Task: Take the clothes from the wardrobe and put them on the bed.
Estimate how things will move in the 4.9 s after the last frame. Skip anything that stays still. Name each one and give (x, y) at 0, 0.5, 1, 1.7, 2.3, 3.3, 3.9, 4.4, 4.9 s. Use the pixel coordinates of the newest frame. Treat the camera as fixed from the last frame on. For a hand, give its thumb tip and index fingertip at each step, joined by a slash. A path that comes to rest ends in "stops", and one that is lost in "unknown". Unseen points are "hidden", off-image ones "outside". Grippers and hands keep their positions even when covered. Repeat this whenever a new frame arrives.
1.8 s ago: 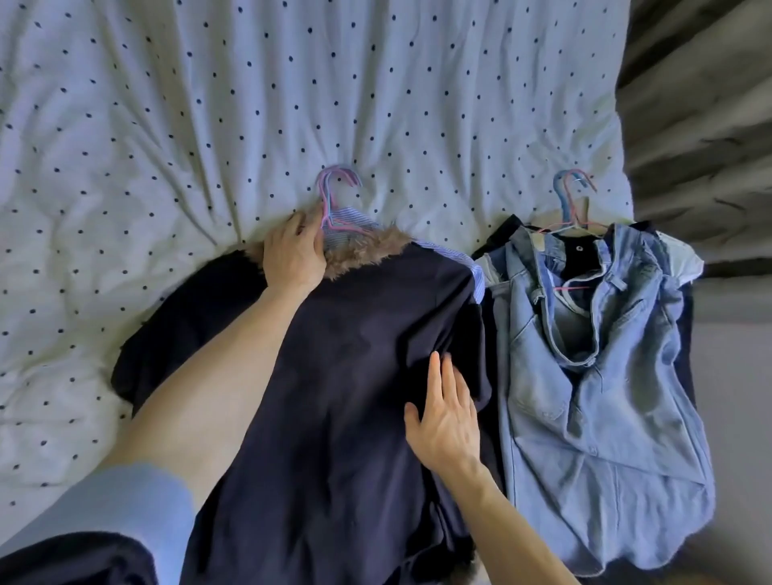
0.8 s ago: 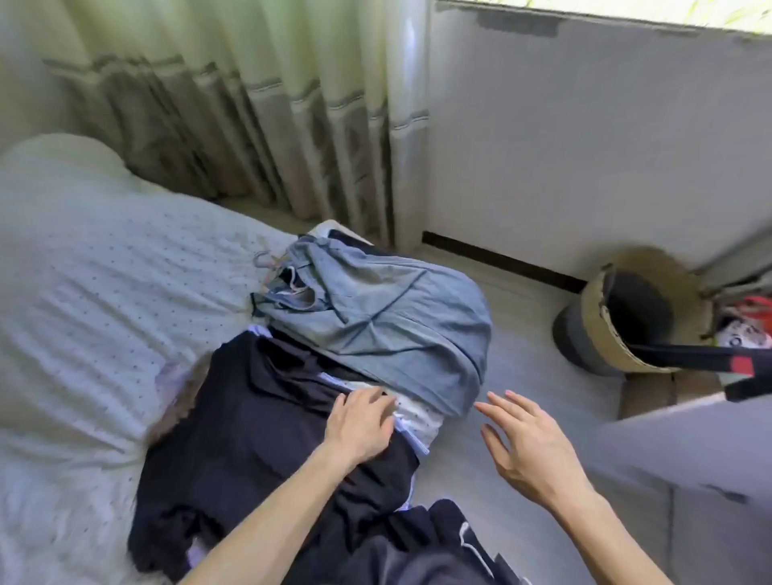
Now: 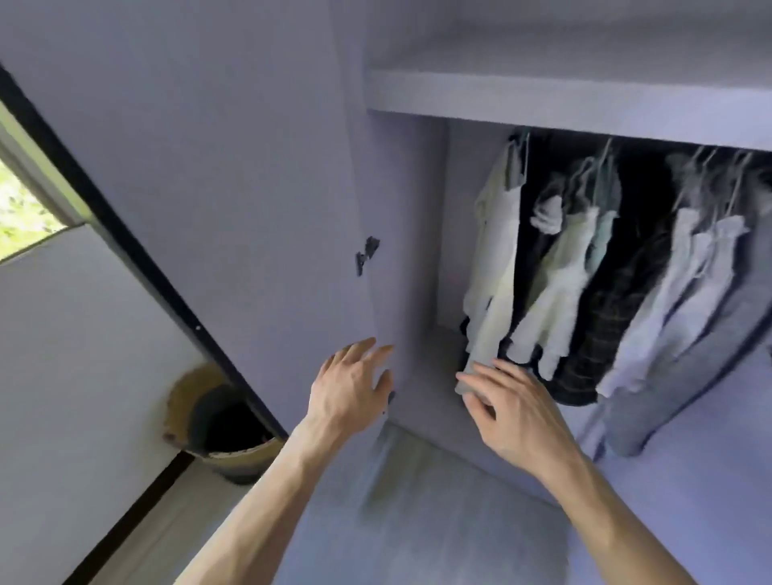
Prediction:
white long-sleeved top on blue hanger: (495, 259) (495, 259) (495, 259) (498, 285) (491, 271) (379, 418) outside outside hidden
left hand: (386, 368)/(392, 340) (454, 233)/(462, 211) (508, 200)/(513, 184) (515, 192)/(515, 193) (504, 166)/(496, 160) (352, 447)/(346, 426) outside outside unknown
right hand: (471, 393)/(463, 380) (577, 275)/(574, 255) (654, 94)/(668, 66) (647, 87)/(660, 62) (644, 90)/(658, 66) (357, 357)/(351, 355) outside outside outside

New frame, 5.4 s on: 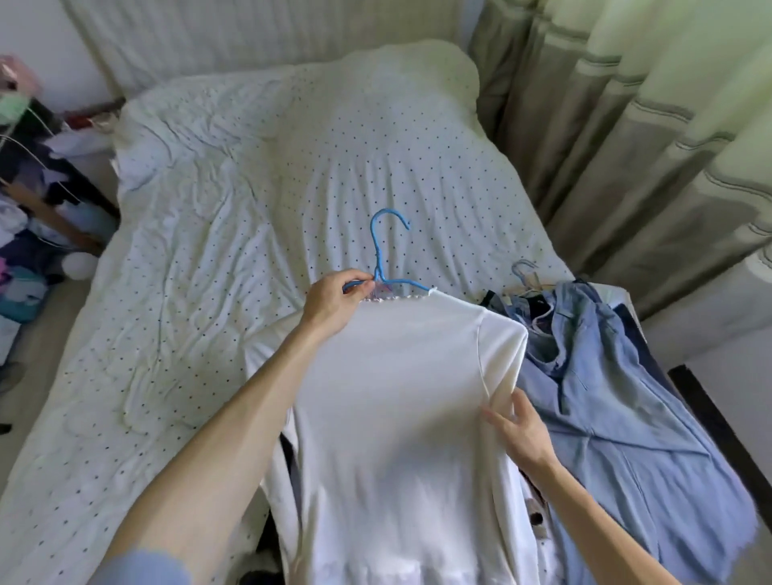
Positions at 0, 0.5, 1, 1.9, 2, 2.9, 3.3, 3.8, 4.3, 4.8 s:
white long-sleeved top on blue hanger: (392, 434) (390, 422) (390, 428) (459, 365) stops
left hand: (373, 282)/(374, 282) (367, 305)/(368, 308) (370, 324)/(368, 317) outside outside unknown
right hand: (481, 409)/(488, 403) (447, 401)/(464, 371) (452, 405)/(462, 376) outside outside unknown

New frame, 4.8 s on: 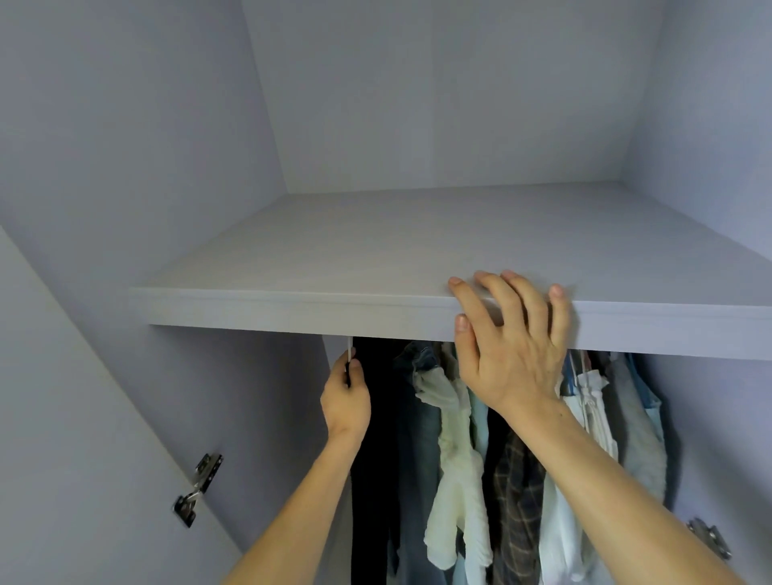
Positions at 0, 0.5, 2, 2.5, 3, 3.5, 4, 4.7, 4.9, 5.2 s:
black top on thin metal hanger: (374, 470) outside hidden hidden hidden hidden hidden hidden hidden hidden
left hand: (353, 363)/(354, 349) (245, 576)/(259, 552) unknown
right hand: (469, 308)/(465, 270) (315, 505)/(323, 451) unknown

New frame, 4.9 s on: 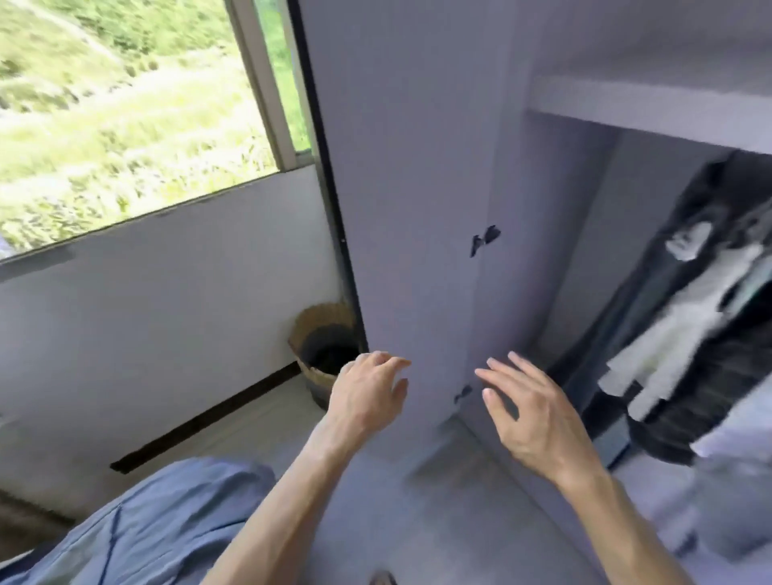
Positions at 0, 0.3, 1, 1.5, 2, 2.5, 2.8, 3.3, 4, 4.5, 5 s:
blue jeans on black hanger: (639, 302) (639, 302) (639, 302) (643, 285) (649, 293) (657, 289) (653, 291) (615, 302) (392, 433) (253, 545) (183, 448)
left hand: (404, 378)/(409, 360) (503, 313)/(514, 303) (618, 225)/(634, 213) (698, 227)/(697, 219) (696, 211)/(695, 211) (709, 195)/(699, 209) (705, 191)/(700, 201) (602, 251)/(597, 257) (354, 423)/(339, 431) (199, 455)/(198, 458) (32, 370)/(37, 388)
right hand: (488, 391)/(478, 374) (616, 350)/(606, 336) outside outside outside outside outside (686, 242)/(721, 217) (373, 357)/(392, 373) (208, 425)/(226, 411) (201, 328)/(199, 350)

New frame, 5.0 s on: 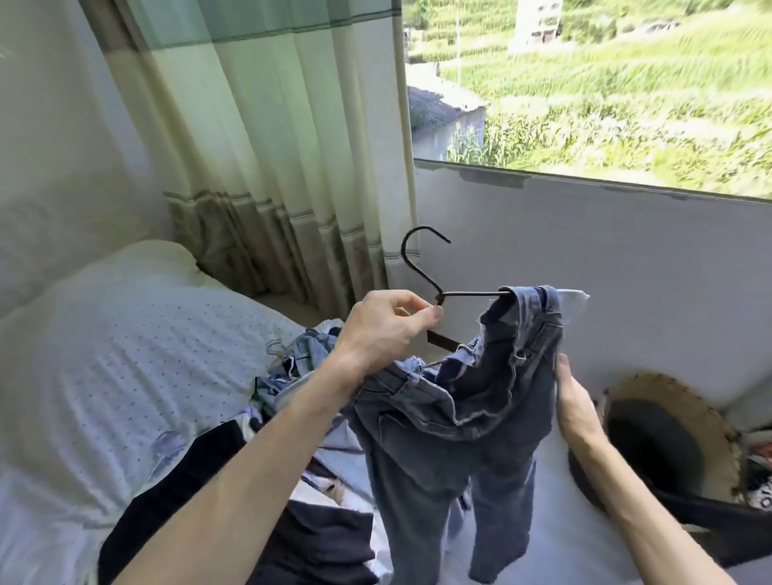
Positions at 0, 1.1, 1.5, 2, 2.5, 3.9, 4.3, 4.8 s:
blue jeans on black hanger: (458, 428) (338, 392) (356, 411) (363, 410) stops
left hand: (442, 306)/(434, 319) (262, 333)/(267, 333) (273, 360)/(280, 353) (301, 366)/(299, 362) (438, 391)/(453, 379) unknown
right hand: (560, 351)/(535, 358) (336, 364)/(350, 356) (336, 387)/(347, 371) (346, 369)/(349, 366) (475, 419)/(477, 403) unknown

